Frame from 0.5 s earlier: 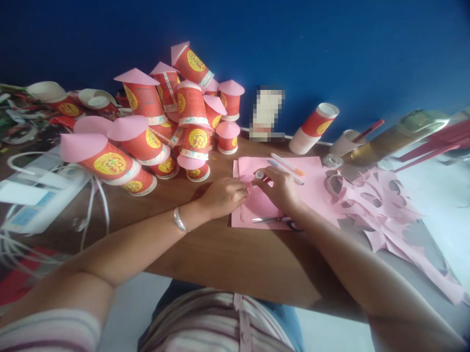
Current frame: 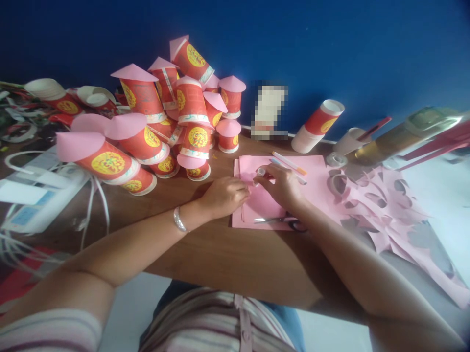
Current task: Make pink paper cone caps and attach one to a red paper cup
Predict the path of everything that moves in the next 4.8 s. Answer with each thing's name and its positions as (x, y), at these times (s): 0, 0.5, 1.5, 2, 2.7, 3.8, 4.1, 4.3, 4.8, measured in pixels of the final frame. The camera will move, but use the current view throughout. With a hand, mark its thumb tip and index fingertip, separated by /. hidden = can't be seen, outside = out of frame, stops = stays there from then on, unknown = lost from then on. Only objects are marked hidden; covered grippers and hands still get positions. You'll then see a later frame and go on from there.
white glue stick: (262, 173) (274, 165) (267, 167) (263, 171) (283, 157) (286, 160) (278, 178) (270, 185) (254, 191)
pink paper cone cap: (253, 186) (254, 183) (254, 184) (253, 185) (255, 182) (257, 184) (259, 194) (259, 194) hidden
left hand: (249, 193)/(247, 195) (248, 193)/(245, 196) (248, 193)/(245, 196) (248, 192)/(246, 196) (249, 194)/(245, 197) (249, 194)/(245, 197) (252, 194)/(249, 188) (258, 203)/(254, 182) (255, 196)/(254, 191)
right hand: (258, 176)/(259, 181) (268, 170)/(268, 172) (264, 170)/(266, 174) (258, 175)/(259, 178) (275, 163)/(274, 165) (278, 165)/(278, 165) (281, 175)/(283, 174) (273, 183)/(274, 183) (267, 189)/(264, 200)

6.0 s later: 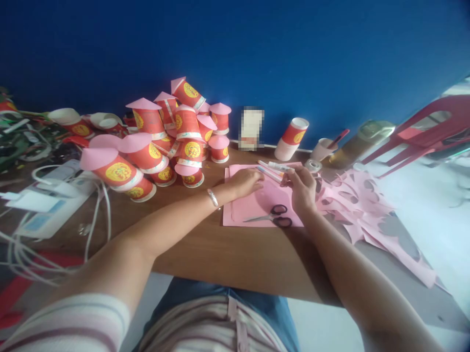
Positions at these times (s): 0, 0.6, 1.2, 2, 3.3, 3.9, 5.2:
white glue stick: (289, 178) (265, 177) stops
pink paper cone cap: hidden hidden (244, 184) (247, 180) (247, 195) (243, 199) (244, 191)
left hand: (262, 184)/(261, 184) (256, 179)/(255, 178) (238, 196)/(241, 180) (245, 180)/(239, 178) (252, 186)/(245, 192) (251, 190)/(244, 195) (247, 185)/(247, 186)
right hand: (288, 168)/(287, 171) (273, 176)/(272, 177) (279, 179)/(278, 177) (258, 187)/(260, 186) (254, 191)/(262, 197) (250, 189)/(252, 194) (253, 192)/(256, 199)

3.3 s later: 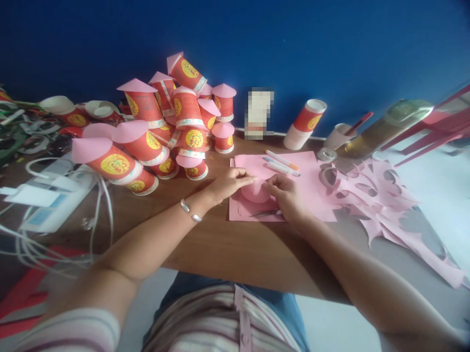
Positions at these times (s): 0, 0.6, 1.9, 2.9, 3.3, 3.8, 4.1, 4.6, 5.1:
left hand: (261, 178)/(253, 185) (260, 183)/(252, 188) (256, 177)/(255, 178) (258, 184)/(256, 183) (260, 188)/(253, 189) (261, 189)/(252, 189) (257, 180)/(253, 181) stops
right hand: (262, 184)/(271, 190) (259, 182)/(259, 187) (262, 185)/(264, 192) (260, 188)/(258, 189) (257, 191)/(258, 195) (255, 192)/(253, 193) (261, 189)/(257, 190) (263, 182)/(263, 191) (265, 180)/(269, 190)

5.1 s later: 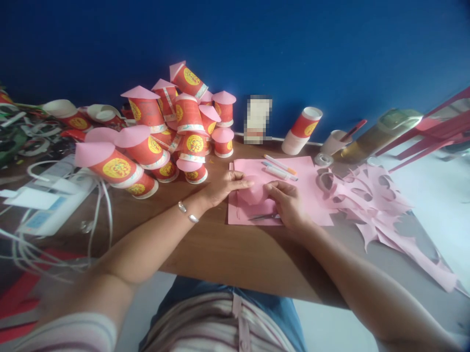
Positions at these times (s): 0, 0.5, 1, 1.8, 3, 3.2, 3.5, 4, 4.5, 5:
pink paper cone cap: (253, 191) (253, 193) (254, 189) (250, 197) (254, 190) (254, 186) (258, 180) (253, 178) (252, 178) (254, 183)
left hand: (254, 185)/(249, 189) (259, 190)/(245, 191) (255, 181)/(247, 185) (259, 188)/(248, 191) (255, 179)/(248, 184) (253, 173)/(251, 181) (253, 176)/(247, 180) (247, 168)/(242, 174) (245, 168)/(240, 175) (248, 172)/(244, 178)
right hand: (264, 184)/(267, 195) (256, 196)/(254, 196) (262, 188)/(260, 192) (257, 190)/(259, 199) (270, 179)/(267, 192) (267, 182)/(268, 192) (272, 178)/(271, 187) (267, 182)/(267, 190) stops

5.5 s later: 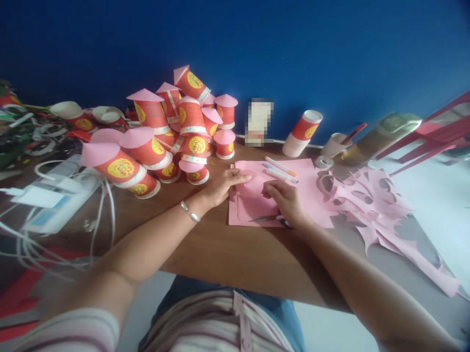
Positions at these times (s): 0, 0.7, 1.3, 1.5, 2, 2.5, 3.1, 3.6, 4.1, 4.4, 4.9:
pink paper cone cap: (252, 185) (244, 176) (240, 176) (238, 177) (239, 173) (239, 174) (239, 174) (239, 174) (238, 175) stops
black-handled scissors: (276, 218) (274, 218) (282, 181) (256, 185) (257, 183) (257, 184) (258, 186) stops
left hand: (253, 177)/(253, 181) (242, 166)/(243, 165) (239, 164)/(241, 163) (238, 164)/(240, 164) (239, 163)/(241, 165) (240, 164)/(239, 168) (239, 164)/(238, 170) (239, 165)/(237, 170) (239, 165)/(233, 172) (239, 163)/(232, 171) (238, 163)/(236, 167)
right hand: (265, 185)/(261, 190) (292, 219)/(278, 215) (278, 195)/(276, 186) (256, 195)/(253, 189) (258, 193)/(251, 198) (258, 195)/(252, 197) (257, 195)/(251, 196) (258, 195)/(252, 197) (258, 195)/(257, 206) (258, 196)/(254, 203) (258, 195)/(252, 199)

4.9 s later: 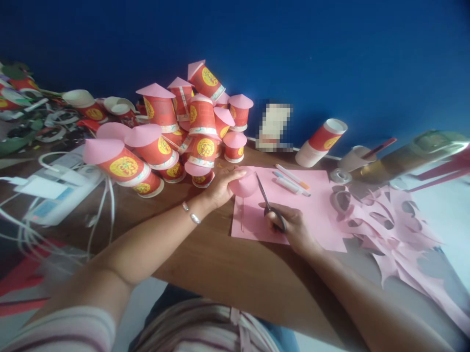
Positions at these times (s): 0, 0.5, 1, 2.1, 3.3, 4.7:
pink paper cone cap: (243, 183) (243, 182) (242, 181) (249, 178) (263, 198) (261, 199)
black-handled scissors: (267, 203) (267, 204) (267, 205) (269, 231) (273, 233) (273, 233)
left hand: (248, 171)/(245, 175) (247, 171)/(245, 173) (247, 171)/(245, 174) (245, 166)/(246, 166) (266, 196)/(262, 194) (262, 189)/(248, 193)
right hand: (267, 209)/(258, 210) (266, 210)/(257, 209) (265, 212)/(257, 208) (284, 234)/(272, 224) (275, 198)/(272, 199) (269, 198)/(269, 205)

